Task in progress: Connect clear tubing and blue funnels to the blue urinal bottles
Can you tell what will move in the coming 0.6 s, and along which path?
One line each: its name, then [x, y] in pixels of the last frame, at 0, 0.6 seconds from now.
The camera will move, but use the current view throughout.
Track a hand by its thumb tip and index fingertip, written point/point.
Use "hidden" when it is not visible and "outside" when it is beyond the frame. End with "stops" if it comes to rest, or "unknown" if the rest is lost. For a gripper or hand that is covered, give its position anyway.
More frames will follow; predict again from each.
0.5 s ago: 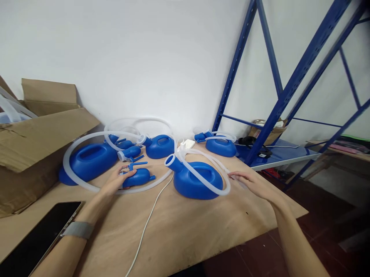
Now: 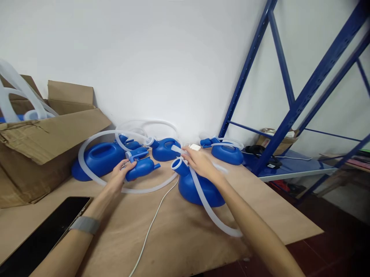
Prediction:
blue funnel with handle: [140, 168] [137, 160]
clear corrugated tube with cap: [225, 229] [218, 222]
left hand: [138, 161]/[134, 161] [132, 155]/[125, 152]
right hand: [182, 153]/[179, 149] [168, 159]/[165, 156]

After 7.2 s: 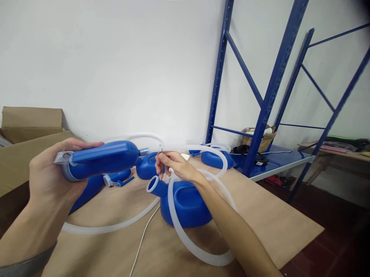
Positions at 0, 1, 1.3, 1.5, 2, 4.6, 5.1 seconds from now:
clear corrugated tube with cap: [215, 260] [215, 264] [214, 267] [213, 267] [213, 271] [209, 210] [200, 194]
left hand: [81, 144]/[84, 144] [87, 145]/[90, 144] [89, 147]/[92, 145] [87, 147]/[89, 147] [85, 148]/[87, 149] unknown
right hand: [157, 154]/[158, 166] [151, 163]/[159, 172] [145, 165]/[154, 174] [143, 165]/[154, 175] [137, 169]/[150, 177] [186, 142]/[189, 137] [174, 146]/[179, 146]

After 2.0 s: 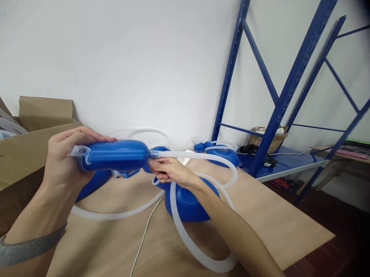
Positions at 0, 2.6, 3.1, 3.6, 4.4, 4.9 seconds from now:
blue funnel with handle: [116, 155] hidden [109, 157] [136, 174] [132, 170] [126, 166]
clear corrugated tube with cap: [220, 266] [213, 207] [206, 190] [195, 157] [195, 154] [198, 186]
right hand: [146, 162]/[158, 171] [193, 138]/[196, 133] [182, 142]/[186, 142] [162, 156]/[163, 151] [165, 150]/[159, 147] [164, 163]/[154, 149]

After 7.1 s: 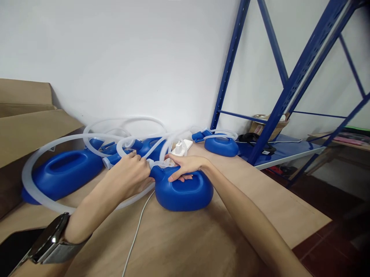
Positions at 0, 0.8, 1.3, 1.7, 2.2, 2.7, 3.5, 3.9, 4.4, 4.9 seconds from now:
left hand: [153, 177]/[142, 172] [158, 179]/[151, 160] [153, 173]/[151, 160] [161, 175]/[151, 158] [162, 175]/[152, 159] [162, 174]/[151, 160] [166, 160]/[163, 153] [165, 159]/[164, 150] [165, 159]/[164, 155] [162, 162]/[159, 143]
right hand: [167, 183]/[161, 163] [170, 182]/[157, 154] [171, 186]/[156, 153] [161, 182]/[151, 153] [163, 185]/[150, 156] [161, 182]/[152, 158] [165, 171]/[155, 156] [165, 172]/[155, 155] [165, 171]/[152, 156] [164, 166]/[153, 152]

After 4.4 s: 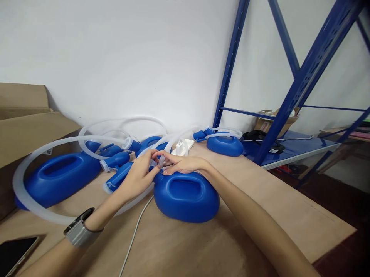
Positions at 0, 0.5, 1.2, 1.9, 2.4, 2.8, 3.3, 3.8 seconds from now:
blue funnel with handle: [119, 177] [123, 177] [128, 176] [49, 118] [113, 137] [130, 143] [130, 142] [126, 150]
clear corrugated tube with cap: [173, 140] [171, 140] [174, 139] [135, 116] [174, 104] [172, 96] [181, 122] [173, 139]
blue urinal bottle: [186, 197] [187, 197] [192, 196] [207, 185] [192, 186] [193, 195] [200, 205] [200, 211]
left hand: [162, 162]/[161, 157] [158, 166]/[156, 145] [130, 183]/[135, 168] [58, 114]/[40, 114] [126, 145]/[104, 115] [136, 155]/[136, 130] [138, 155]/[138, 133] [138, 154]/[140, 131]
right hand: [162, 175]/[149, 158] [162, 170]/[150, 154] [187, 187]/[171, 169] [194, 172]/[177, 159] [180, 165]/[170, 156] [177, 176]/[164, 164] [177, 178]/[165, 167] [180, 181]/[166, 169]

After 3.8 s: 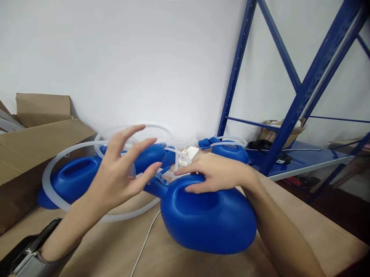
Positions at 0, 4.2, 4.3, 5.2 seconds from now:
blue funnel with handle: [148, 157] [204, 132] stops
clear corrugated tube with cap: [182, 148] [231, 137] stops
blue urinal bottle: [207, 215] [223, 164] stops
second blue funnel with handle: hidden [121, 154] [125, 153] [126, 146]
left hand: [153, 160]/[157, 141] [138, 160]/[131, 144] [138, 159]/[126, 139] [131, 150]/[122, 150]
right hand: [188, 186]/[175, 175] [263, 126]/[251, 127] [311, 120]/[289, 114] unknown

